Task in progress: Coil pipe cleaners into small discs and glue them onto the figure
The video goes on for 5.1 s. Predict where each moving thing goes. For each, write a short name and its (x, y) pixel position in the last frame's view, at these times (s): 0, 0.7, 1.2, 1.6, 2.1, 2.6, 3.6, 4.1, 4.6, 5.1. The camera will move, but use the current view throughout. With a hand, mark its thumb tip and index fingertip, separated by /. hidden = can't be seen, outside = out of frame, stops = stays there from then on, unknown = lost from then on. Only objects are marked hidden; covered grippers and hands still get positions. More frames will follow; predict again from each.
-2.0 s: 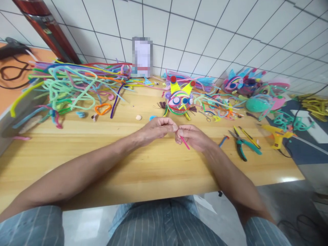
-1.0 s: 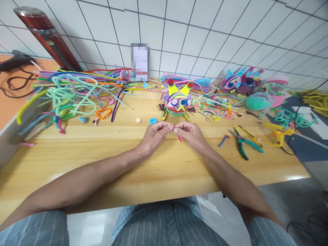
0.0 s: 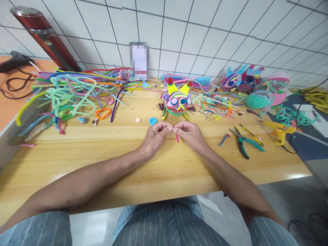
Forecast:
pink pipe cleaner: (176, 135) (174, 131) (174, 131) (176, 134) (176, 133) (176, 132) (175, 131) stops

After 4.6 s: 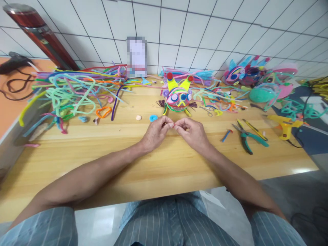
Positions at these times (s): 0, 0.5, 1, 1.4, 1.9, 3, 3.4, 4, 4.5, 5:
right hand: (175, 126)/(175, 128) (177, 127)/(176, 129) (177, 126)/(177, 128) (177, 127)/(176, 130) (176, 125)/(176, 126) (175, 126)/(176, 127) (177, 126)/(177, 128) (176, 125)/(176, 128) (177, 124)/(174, 126) (175, 124)/(173, 117)

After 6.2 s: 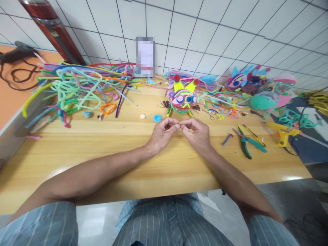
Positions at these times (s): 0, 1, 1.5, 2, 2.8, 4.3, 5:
left hand: (181, 126)/(178, 126) (181, 126)/(178, 126) (180, 132)/(179, 131) (180, 126)/(178, 127) (181, 131)/(176, 134) (180, 130)/(176, 130) (172, 130)/(173, 130)

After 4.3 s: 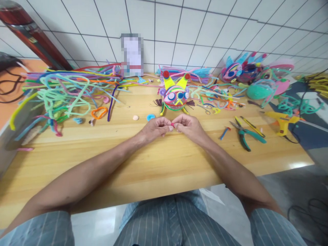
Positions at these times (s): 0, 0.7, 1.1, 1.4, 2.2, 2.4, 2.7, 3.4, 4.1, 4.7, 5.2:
left hand: (174, 129)/(170, 129) (166, 129)/(167, 130) (171, 133)/(170, 128) (172, 134)/(169, 133) (176, 131)/(172, 132) (176, 130)/(173, 132) (177, 131)/(174, 132) (174, 130)/(172, 133) (172, 130)/(170, 134) (173, 128)/(174, 128) (175, 132)/(174, 134)
right hand: (174, 125)/(173, 125) (177, 123)/(172, 124) (179, 127)/(176, 127) (176, 130)/(174, 131) (188, 130)/(186, 130) (188, 131)/(186, 132) (188, 130)/(185, 131) (188, 127)/(186, 128) (190, 125)/(188, 127) (194, 121)/(194, 126) (197, 118)/(200, 123)

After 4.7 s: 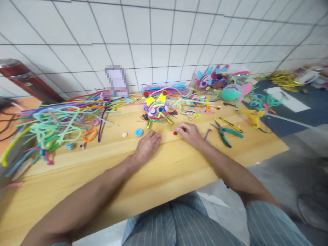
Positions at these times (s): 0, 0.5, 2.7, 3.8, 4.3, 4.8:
left hand: (159, 138)/(161, 138) (160, 142)/(161, 143) (164, 146)/(159, 151) (165, 147)/(159, 151) (164, 148)/(160, 152) (162, 145)/(160, 149)

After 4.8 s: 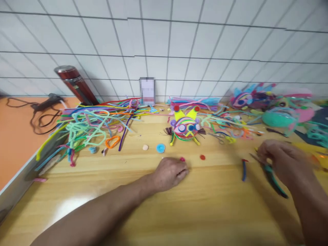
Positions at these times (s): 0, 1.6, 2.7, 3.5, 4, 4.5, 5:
yellow hot glue gun: (317, 156) (237, 148) (211, 151) stops

